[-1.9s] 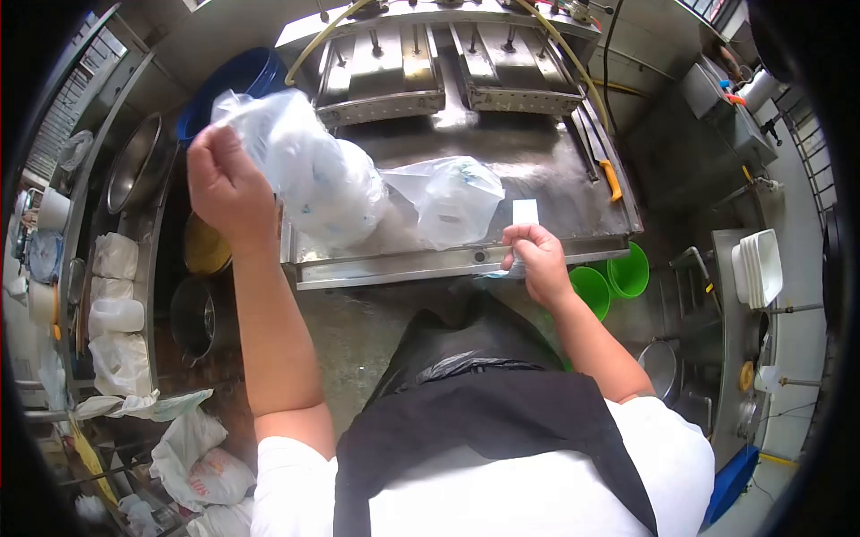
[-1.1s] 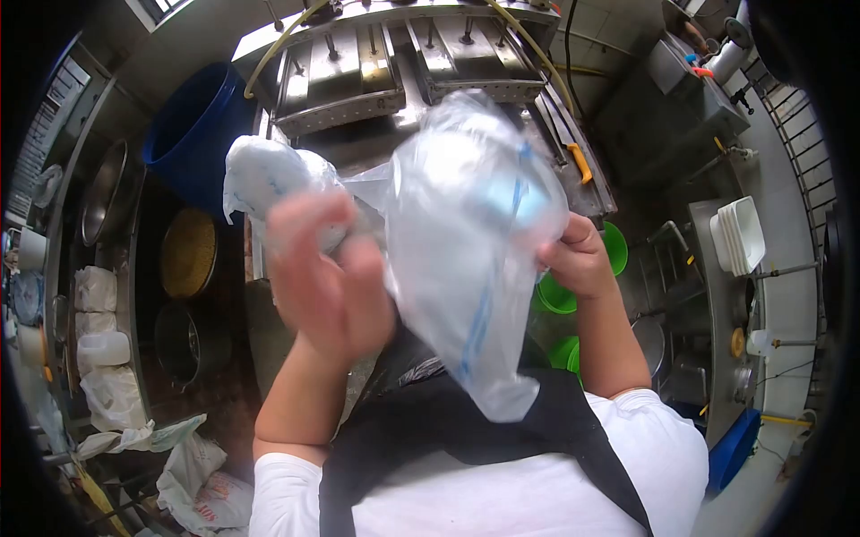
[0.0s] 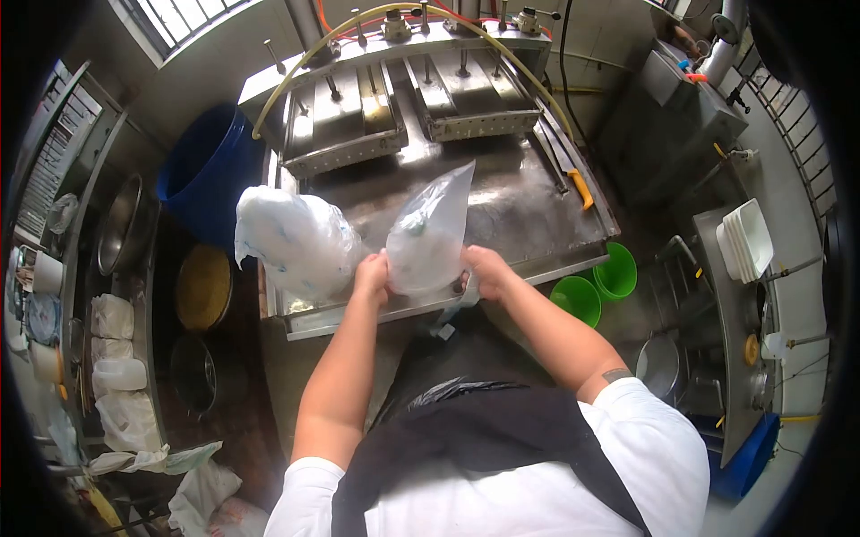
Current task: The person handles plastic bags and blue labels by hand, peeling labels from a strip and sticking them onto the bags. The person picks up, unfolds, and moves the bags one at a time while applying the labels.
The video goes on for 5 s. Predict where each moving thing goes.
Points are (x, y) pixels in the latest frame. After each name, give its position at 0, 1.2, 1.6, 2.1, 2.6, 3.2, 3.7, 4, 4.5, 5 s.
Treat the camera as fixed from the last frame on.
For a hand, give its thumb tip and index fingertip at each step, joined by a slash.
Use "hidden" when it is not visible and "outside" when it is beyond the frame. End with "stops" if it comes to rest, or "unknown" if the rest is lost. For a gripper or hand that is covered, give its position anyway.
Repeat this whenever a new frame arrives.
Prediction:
light blue label strip: (461, 298) (453, 268) (456, 262) (459, 255) (463, 241) (481, 234) (435, 288) (428, 292) (449, 290) (454, 279)
translucent plastic bag with blue print: (429, 239) (436, 306) (430, 272) (411, 222) (410, 194) (411, 201) stops
green-capped bottle draped in plastic bags: (426, 250) (440, 314) (433, 288) (412, 232) (407, 208) stops
left hand: (385, 247)/(393, 255) (401, 295)/(402, 276) (382, 260)/(419, 258) (369, 217)/(387, 228) (435, 233)/(389, 195) (404, 247)/(363, 226) (409, 258)/(414, 260) (401, 259)/(404, 259) (437, 288)/(439, 277) (447, 286)/(446, 278)
right hand: (456, 242)/(457, 254) (454, 281)/(445, 267) (446, 265)/(430, 262) (450, 223)/(440, 226) (427, 209)/(421, 184) (477, 223)/(468, 216) (442, 305)/(431, 279) (434, 306)/(426, 304) (443, 292)/(441, 291) (461, 293)/(459, 291)

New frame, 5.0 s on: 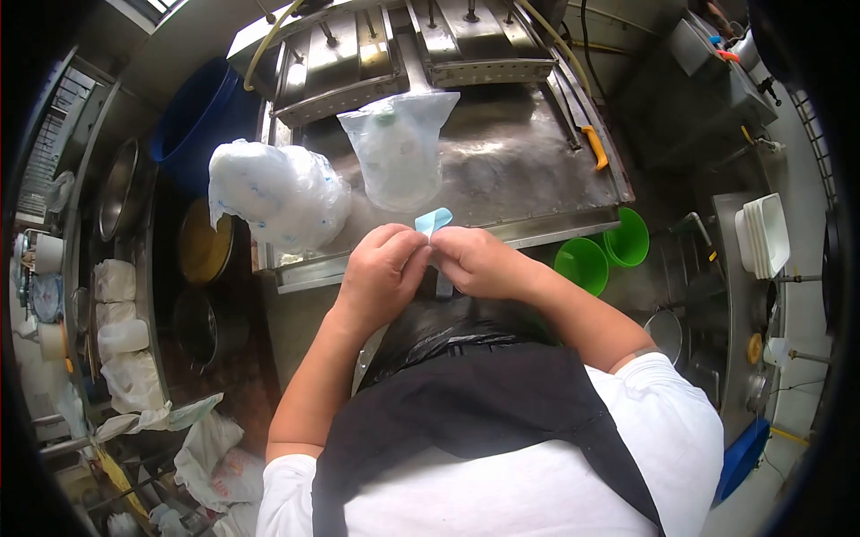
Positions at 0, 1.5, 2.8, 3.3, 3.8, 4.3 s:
light blue label strip: (434, 239) (485, 204) (462, 200) (469, 197) (460, 215) (473, 200)
small printed label: hidden (354, 208) (401, 147) (390, 146) stops
left hand: (424, 247)/(423, 239) (337, 210)/(341, 209) (396, 147)/(390, 150) (373, 175)/(350, 170) (418, 168)/(374, 131) (411, 223)/(394, 218)
right hand: (442, 255)/(440, 252) (497, 199)/(474, 181) (410, 142)/(419, 143) (440, 162)/(451, 157) (412, 171)/(417, 144) (473, 207)/(464, 201)

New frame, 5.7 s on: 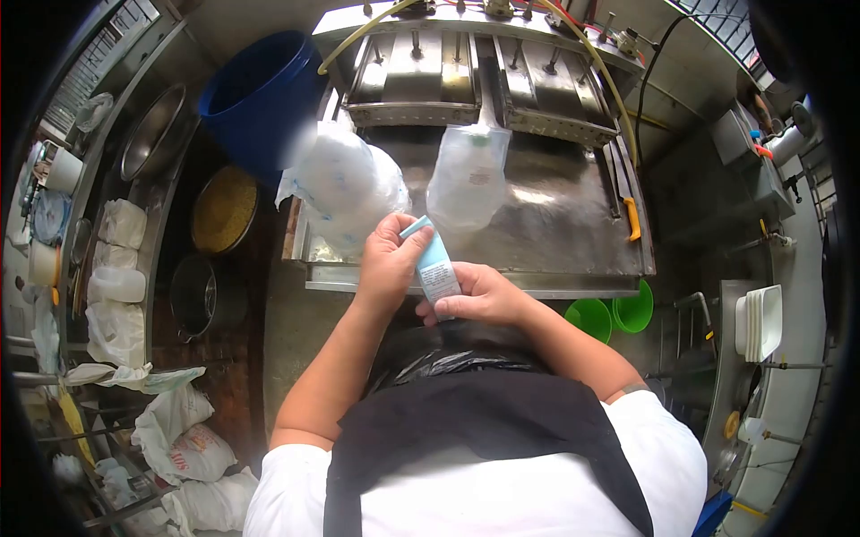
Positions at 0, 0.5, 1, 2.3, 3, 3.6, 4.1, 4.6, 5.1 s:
light blue label strip: (435, 268) (457, 249) (476, 248) (589, 224) (494, 265) (509, 259) (543, 245) (502, 258) (487, 259)
translucent plastic bag with blue print: (343, 175) (343, 175) (334, 170) (507, 290) (469, 197) (481, 184) (482, 176) stops
left hand: (428, 225)/(425, 226) (341, 186)/(298, 167) (283, 134)/(281, 134) (453, 220)/(460, 229) (436, 170)/(439, 172) (486, 235)/(463, 190) (458, 239)/(427, 215) (473, 213)/(486, 223) (459, 199)/(465, 217)
right hand: (440, 301)/(421, 288) (442, 276)/(427, 269) (459, 256)/(447, 255) (577, 240)/(557, 226) (500, 196)/(496, 207) (491, 204)/(493, 184) (543, 225)/(528, 222) (492, 268)/(479, 282) (490, 270)/(476, 267)

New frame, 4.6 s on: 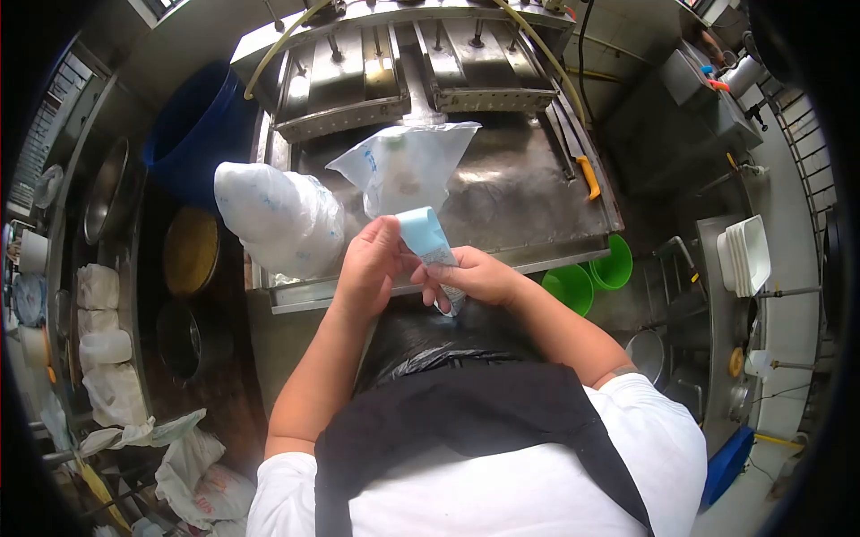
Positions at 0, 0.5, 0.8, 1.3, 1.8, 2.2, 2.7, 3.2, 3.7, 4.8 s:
light blue label strip: (435, 252) (421, 256) (429, 254) (431, 251) (423, 252) (426, 258) (437, 270) (432, 252) (452, 264) (467, 242)
small printed label: hidden hidden hidden hidden hidden hidden (352, 237) (412, 234) (377, 219) (429, 184)
left hand: (393, 214)/(412, 221) (380, 202)/(391, 218) (372, 213)/(369, 217) (420, 257)/(420, 245) (416, 260)/(417, 250) (413, 261)/(414, 255) (357, 227)/(354, 224) (400, 240)/(395, 225) (357, 220)/(361, 217) (396, 182)/(396, 182)
right hand: (428, 265)/(420, 280) (425, 268)/(413, 266) (434, 256)/(422, 263) (432, 265)/(428, 259) (427, 264)/(430, 263) (428, 270)/(430, 267) (434, 258)/(424, 250) (435, 240)/(415, 219) (455, 247)/(441, 236) (467, 225)/(454, 218)

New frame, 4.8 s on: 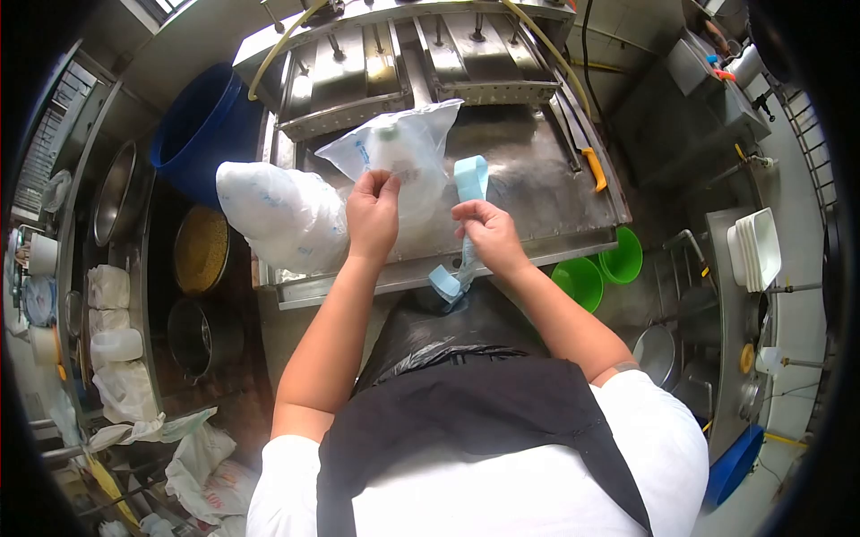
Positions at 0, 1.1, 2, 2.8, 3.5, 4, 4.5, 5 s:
light blue label strip: (468, 235) (443, 232) (442, 220) (441, 252) (456, 235) (450, 244) (442, 247) (448, 251)
translucent plastic bag with blue print: (399, 154) (399, 154) (383, 157) (391, 181) stops
translucent plastic bag with blue print: hidden hidden hidden (282, 211) (282, 211) (282, 211) (280, 209) (226, 180)
small printed label: (400, 172) (391, 181) (383, 194) (383, 194) (383, 194) hidden hidden hidden
left hand: (395, 176)/(394, 177) (392, 169)/(386, 172) (385, 180)/(339, 173) (412, 224)/(365, 183) (359, 219)/(369, 221) (247, 215)/(220, 212) (222, 187)/(215, 182) (153, 163)/(158, 180)
right hand: (468, 218)/(455, 211) (417, 167)/(421, 168) (421, 173)/(436, 153) (411, 220)/(417, 175) (447, 204)/(445, 187) (453, 233)/(439, 232) (441, 226)/(427, 223) (446, 225)/(432, 220)

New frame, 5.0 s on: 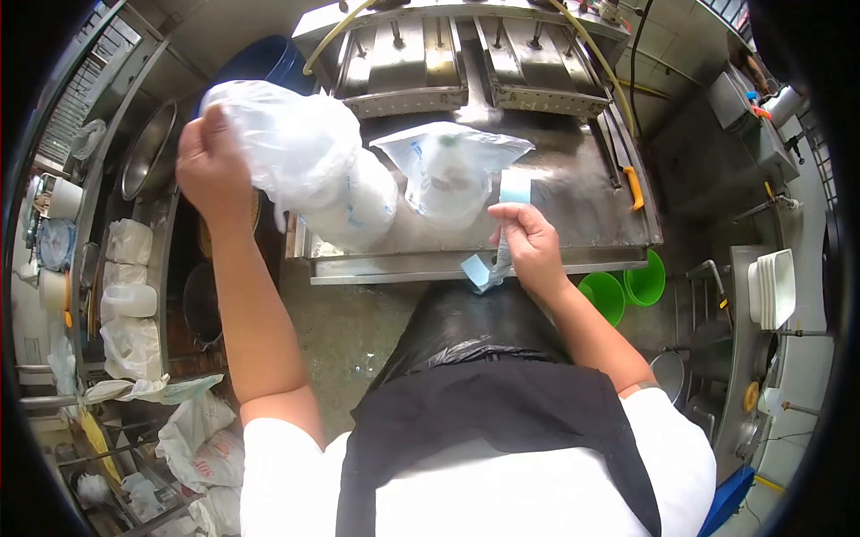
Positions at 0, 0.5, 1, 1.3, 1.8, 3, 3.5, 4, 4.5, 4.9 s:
light blue label strip: (505, 242) (427, 225) (391, 259) (388, 259) (400, 263) (523, 280) (524, 221) (533, 230) (511, 220) (532, 226)
translucent plastic bag with blue print: (286, 141) (275, 156) (255, 161) (230, 149) (215, 164) (458, 258) (428, 153) (451, 195) (445, 170) (458, 191)
left hand: (221, 104)/(221, 124) (200, 138)/(214, 133) (158, 153)/(170, 150) (121, 158)/(134, 154) (134, 162)/(125, 161) (394, 236)/(409, 232) (413, 144)/(414, 140) (420, 209)/(417, 198) (469, 215)/(424, 166) (452, 243)/(398, 188)
right hand: (506, 216)/(493, 210) (396, 209)/(388, 193) (331, 184)/(337, 189) (333, 178)/(346, 193) (354, 169)/(362, 197) (537, 229)/(541, 228) (505, 141)/(508, 150) (522, 187)/(525, 184) (482, 189)/(484, 164) (512, 211)/(521, 174)

